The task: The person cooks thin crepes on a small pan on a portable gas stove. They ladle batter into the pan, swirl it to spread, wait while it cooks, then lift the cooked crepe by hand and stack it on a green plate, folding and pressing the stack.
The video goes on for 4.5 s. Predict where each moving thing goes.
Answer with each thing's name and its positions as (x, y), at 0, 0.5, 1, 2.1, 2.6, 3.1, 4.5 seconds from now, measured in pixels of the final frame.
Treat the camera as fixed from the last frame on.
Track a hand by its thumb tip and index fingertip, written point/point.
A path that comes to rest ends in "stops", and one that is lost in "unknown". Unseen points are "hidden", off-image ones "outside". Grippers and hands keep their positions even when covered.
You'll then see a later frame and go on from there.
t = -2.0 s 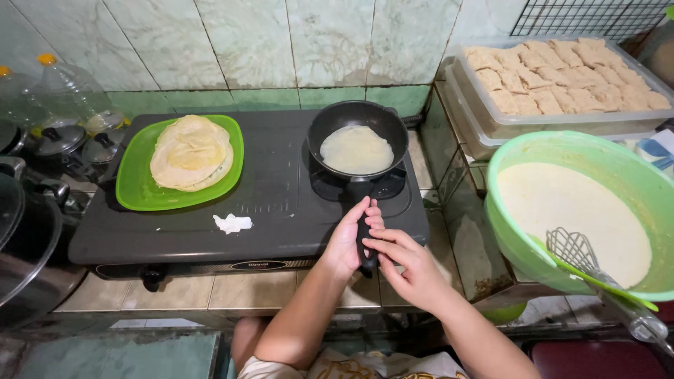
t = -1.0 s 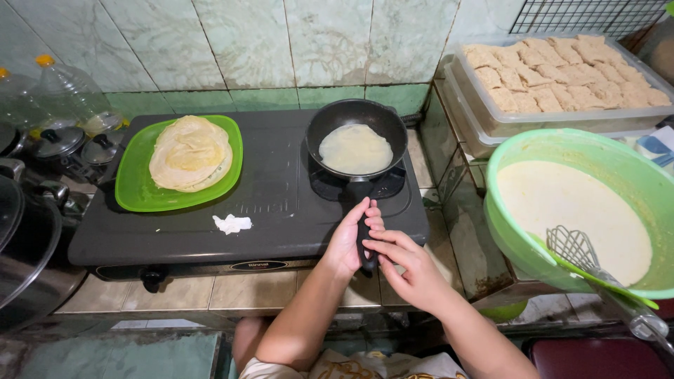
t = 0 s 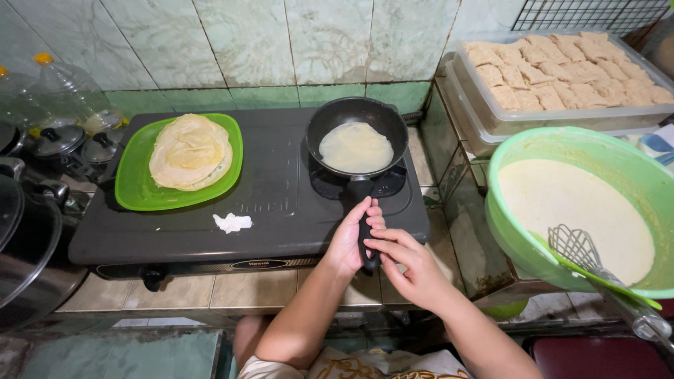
small black frying pan: (357, 139) (357, 139) (357, 139) (358, 137) (358, 138) (314, 119) (165, 133)
thin cooked crepe: (356, 147) (356, 147) (356, 147) (356, 147) (356, 146) (313, 129) (205, 157)
left hand: (368, 199)/(374, 203) (368, 199)/(374, 204) (368, 199)/(374, 205) (368, 199)/(374, 204) (367, 189)/(371, 194) (310, 174)/(311, 183) (138, 220)/(129, 212)
right hand: (384, 258)/(368, 243) (385, 258)/(368, 243) (385, 259)/(368, 243) (385, 259)/(368, 243) (388, 258)/(373, 240) (393, 255)/(381, 237) (353, 265)/(339, 257)

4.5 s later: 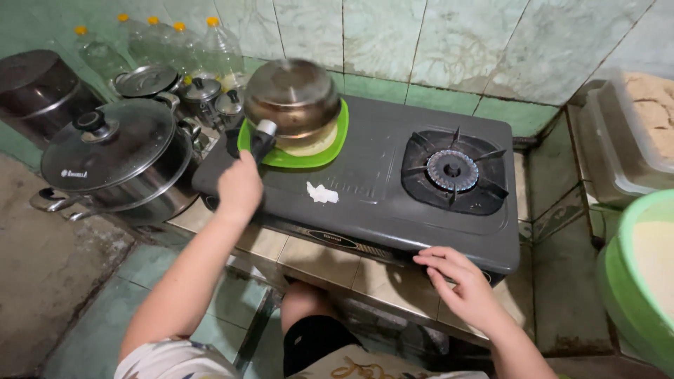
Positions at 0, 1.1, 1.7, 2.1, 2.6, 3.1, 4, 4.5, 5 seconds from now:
small black frying pan: (292, 100) (409, 83) (494, 151) (497, 154) (522, 152) (527, 155) (631, 133) outside outside
left hand: (249, 169)/(245, 160) (375, 199)/(372, 195) (441, 223)/(439, 223) (439, 230)/(443, 228) (455, 238)/(460, 236) (458, 243)/(462, 241) (510, 245)/(504, 245) (573, 234)/(568, 234) (605, 246)/(599, 245)
right hand: (432, 272)/(419, 259) (465, 288)/(451, 273) outside outside outside outside outside outside outside

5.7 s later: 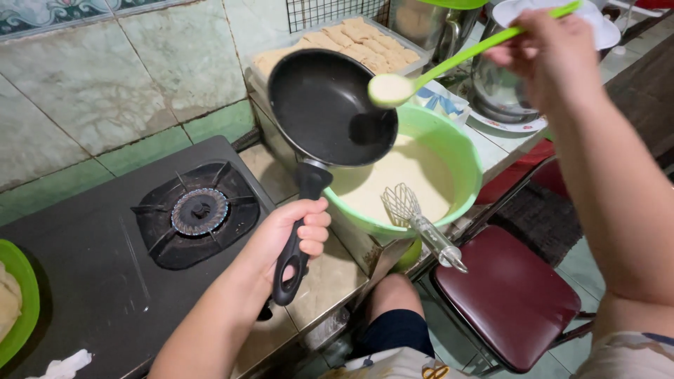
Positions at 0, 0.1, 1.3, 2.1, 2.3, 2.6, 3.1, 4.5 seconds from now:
small black frying pan: (333, 107) (341, 111) (387, 97) (328, 79) (320, 88) (319, 110) (210, 148) (168, 223)
green plastic ladle: (463, 56) (445, 66) (425, 42) (415, 42) (413, 45) (410, 56) (445, 91) (427, 158)
left hand: (320, 202)/(310, 211) (324, 200)/(314, 211) (352, 189)/(354, 189) (325, 205)/(323, 201) (311, 193)/(304, 198) (295, 190)/(290, 197) (207, 273)/(209, 267) (164, 251)/(156, 269)
right hand: (527, 14)/(516, 26) (497, 24)/(489, 33) (450, 52)/(445, 38) (456, 40)/(449, 27) (459, 21)/(453, 16) (474, 12)/(462, 21) (523, 62)/(510, 76) (434, 150)/(431, 148)

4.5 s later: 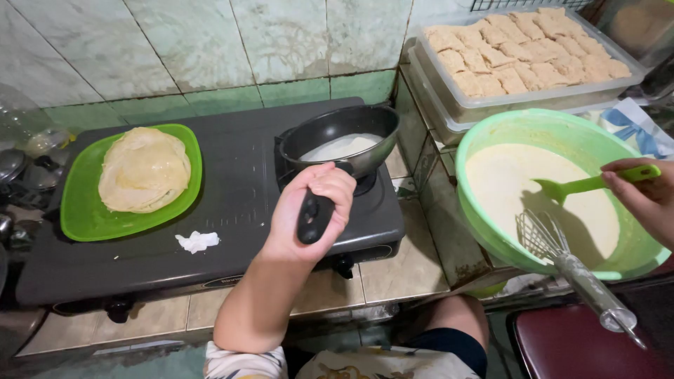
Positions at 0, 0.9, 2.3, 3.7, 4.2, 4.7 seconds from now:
small black frying pan: (339, 141) (362, 93) (336, 102) (336, 134) (327, 135) (321, 135)
green plastic ladle: (590, 184) (593, 191) (570, 197) (535, 220) (541, 222) (531, 222)
left hand: (326, 164)/(316, 176) (336, 201)/(339, 199) (326, 222)/(322, 221) (323, 203)/(326, 203) (320, 203)/(323, 202) (317, 207)/(320, 205)
right hand: (608, 178)/(604, 174) (617, 195)/(608, 185) (576, 210)/(576, 196) (540, 266)/(515, 230) (545, 264)/(515, 226) (583, 239)/(558, 207)

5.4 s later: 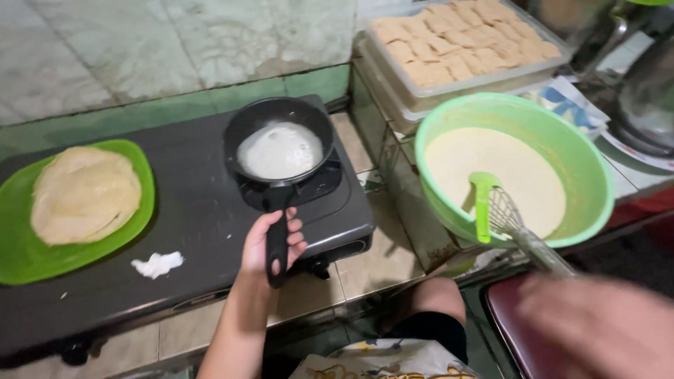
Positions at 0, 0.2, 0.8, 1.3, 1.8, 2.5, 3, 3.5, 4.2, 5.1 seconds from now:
small black frying pan: (278, 141) (277, 141) (193, 144) stops
thin cooked crepe: (86, 194) (86, 194) (86, 194) (86, 194) (98, 179) (103, 184) (103, 180) (107, 178) (72, 192) (105, 189)
left hand: (276, 214)/(290, 212) (274, 214)/(292, 214) (87, 237)/(86, 236) (69, 201)/(68, 194) (82, 177)/(78, 174) (82, 170)/(78, 170) (76, 167)/(67, 162) (80, 173)/(73, 173) (33, 177)/(29, 174) (77, 174)/(83, 170)
right hand: (538, 330)/(528, 300) (439, 322)/(420, 301) (238, 207)/(218, 202) (138, 174)/(133, 170) (103, 168)/(97, 168) (100, 174)/(92, 174) (85, 155)/(62, 150) (89, 155)/(93, 153) (61, 163)/(61, 160) (107, 167)/(106, 164)

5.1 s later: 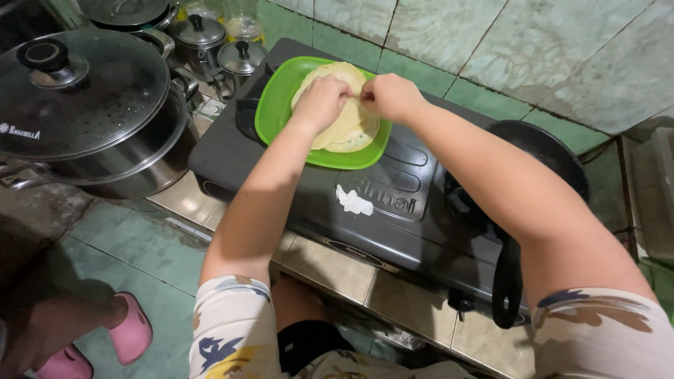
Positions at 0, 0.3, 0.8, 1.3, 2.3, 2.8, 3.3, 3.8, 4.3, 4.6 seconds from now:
thin cooked crepe: (348, 119) (347, 120) (331, 112) (327, 110) (327, 105) (322, 104) (313, 102) (313, 104) (323, 101) (332, 103)
left hand: (344, 96)/(349, 95) (344, 103)/(345, 101) (295, 84)/(299, 66) (306, 125)/(304, 111) (310, 124)/(308, 107) (313, 130)/(308, 113) (313, 134)/(303, 126) (297, 121)/(293, 113) (305, 113)/(296, 108) (301, 110)/(295, 101)
right hand: (366, 104)/(364, 100) (368, 111)/(363, 106) (366, 108)/(359, 98) (351, 99)/(341, 90) (352, 106)/(343, 99) (344, 105)/(341, 96) (316, 126)/(326, 121) (323, 120)/(332, 113) (317, 117)/(330, 125) (356, 64)/(353, 86)

